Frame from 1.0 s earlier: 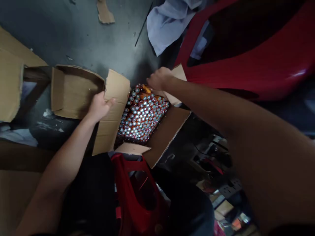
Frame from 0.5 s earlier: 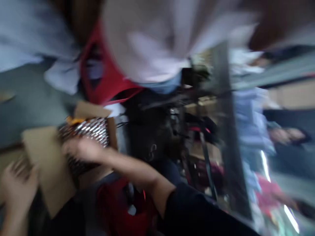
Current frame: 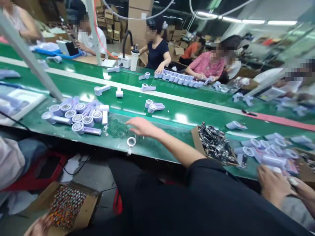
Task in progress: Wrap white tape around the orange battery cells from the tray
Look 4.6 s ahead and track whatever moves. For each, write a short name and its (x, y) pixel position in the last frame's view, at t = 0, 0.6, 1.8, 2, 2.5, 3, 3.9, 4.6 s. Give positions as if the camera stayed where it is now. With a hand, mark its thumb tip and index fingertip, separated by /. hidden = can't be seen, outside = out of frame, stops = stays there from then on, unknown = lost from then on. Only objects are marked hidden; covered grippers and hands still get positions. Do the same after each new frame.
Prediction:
pair of purple fan housings: (154, 106) (157, 108) (123, 127) (125, 127) (125, 127) (125, 127) hidden hidden
purple fan housing: (119, 93) (126, 92) (108, 123) (108, 123) (108, 123) (108, 123) hidden hidden
purple fan housing: (101, 90) (101, 90) (101, 90) (110, 94) (82, 103) (68, 111) hidden hidden
right hand: (132, 132)/(124, 126) (158, 115)/(154, 109) (127, 123)/(114, 114) (114, 99)/(110, 92) (86, 106)/(88, 105) unknown

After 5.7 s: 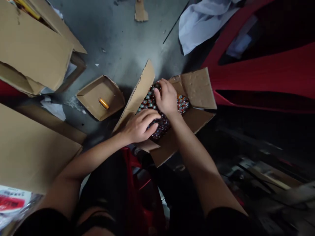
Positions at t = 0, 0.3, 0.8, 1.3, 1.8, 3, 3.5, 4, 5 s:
bunch of orange battery cells: hidden hidden (160, 97) (157, 98) (154, 100) (162, 93) (92, 85) (105, 97) (105, 97)
left hand: (150, 123)/(155, 117) (153, 110)/(151, 98) (160, 105)/(155, 88) (160, 112)/(153, 90) (156, 115)/(157, 98) (165, 106)/(165, 91) (101, 105)/(90, 91) (106, 104)/(109, 84) (178, 93)/(176, 90)
right hand: (154, 91)/(157, 81) (147, 85)/(151, 81) (156, 82)/(156, 82) (153, 96)/(153, 89) (153, 101)/(152, 95) (162, 91)/(161, 84) (90, 92)/(85, 79) (142, 107)/(139, 94) (178, 98)/(182, 101)

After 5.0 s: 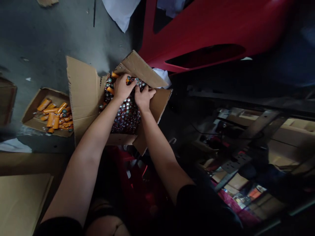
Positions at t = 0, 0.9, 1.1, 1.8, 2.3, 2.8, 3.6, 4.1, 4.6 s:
bunch of orange battery cells: hidden (134, 87) (131, 88) (133, 89) (135, 89) (143, 100) (153, 107) (66, 134) (53, 112)
left hand: (135, 81)/(132, 79) (134, 103)/(131, 78) (136, 100)/(129, 78) (135, 89)/(136, 86) (136, 90)/(138, 84) (141, 102)/(146, 95) (156, 111)/(164, 107) unknown
right hand: (137, 86)/(143, 87) (138, 77)/(138, 83) (133, 81)/(133, 81) (136, 88)/(135, 85) (138, 86)/(136, 84) (147, 100)/(146, 94) (159, 115)/(156, 100) (36, 193)/(50, 141) (59, 141)/(48, 133)

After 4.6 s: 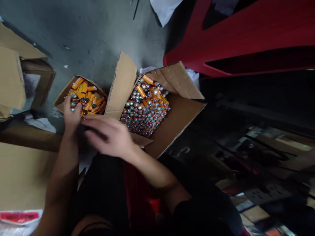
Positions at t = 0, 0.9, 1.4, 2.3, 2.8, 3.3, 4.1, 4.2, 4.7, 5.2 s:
bunch of orange battery cells: hidden (152, 95) (155, 97) (157, 96) (162, 99) (146, 111) (77, 95) (80, 96) stops
orange battery cell: hidden hidden hidden hidden hidden (128, 85) (97, 16) stops
left hand: (82, 102)/(75, 93) (161, 109)/(153, 88) (156, 112)/(157, 88) (156, 106)/(157, 88) (157, 111)/(164, 93) (140, 143)/(146, 126) (88, 111)/(82, 93) (102, 108)/(101, 90) (153, 108)/(153, 99) (152, 111)/(155, 98)
right hand: (88, 129)/(80, 119) (156, 90)/(154, 85) (156, 93)/(159, 89) (160, 88)/(160, 87) (170, 90)/(165, 86) (149, 129)/(151, 98) (85, 124)/(77, 117) (140, 105)/(136, 98) (158, 94)/(158, 93) (150, 115)/(152, 98)

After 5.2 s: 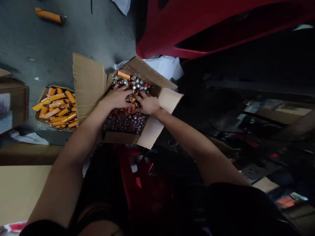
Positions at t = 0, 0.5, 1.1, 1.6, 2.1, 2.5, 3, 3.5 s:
small cardboard tray: (57, 108) (57, 108) (57, 108) (57, 108) (57, 108) (57, 108) (57, 108) (52, 114)
bunch of orange battery cells: (133, 100) (131, 105) (131, 99) (128, 98) (130, 97) (105, 132) (58, 116) (55, 113)
orange battery cell: (49, 16) (49, 16) (49, 16) (49, 16) (49, 16) (49, 16) (49, 16) (46, 27)
left hand: (134, 107)/(135, 94) (129, 110)/(132, 101) (134, 102)/(132, 95) (130, 106)/(130, 95) (134, 100)/(130, 87) (98, 152)/(97, 122) (73, 122)/(62, 118) (52, 131)/(44, 124)
right hand: (133, 112)/(133, 94) (131, 114)/(131, 104) (130, 103)/(132, 96) (128, 102)/(131, 96) (131, 99)/(134, 95) (116, 135)/(116, 121) (48, 116)/(48, 108) (43, 45)/(40, 31)

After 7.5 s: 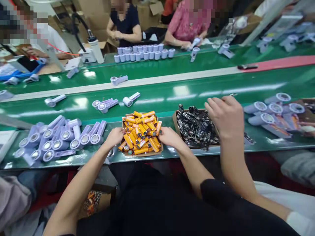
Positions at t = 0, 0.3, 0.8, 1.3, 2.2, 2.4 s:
roll of white tape: (110, 152) (110, 152) (105, 151) (108, 159) (132, 164) (130, 167)
left hand: (125, 128)/(124, 136) (116, 132)/(117, 135) (104, 158)/(106, 157) (104, 166)/(111, 161) (124, 172)/(136, 172) (122, 173)/(128, 176)
right hand: (160, 135)/(156, 134) (163, 135)/(157, 131) (179, 133)/(177, 129) (126, 196)/(133, 188) (139, 161)/(151, 166) (132, 165)/(133, 161)

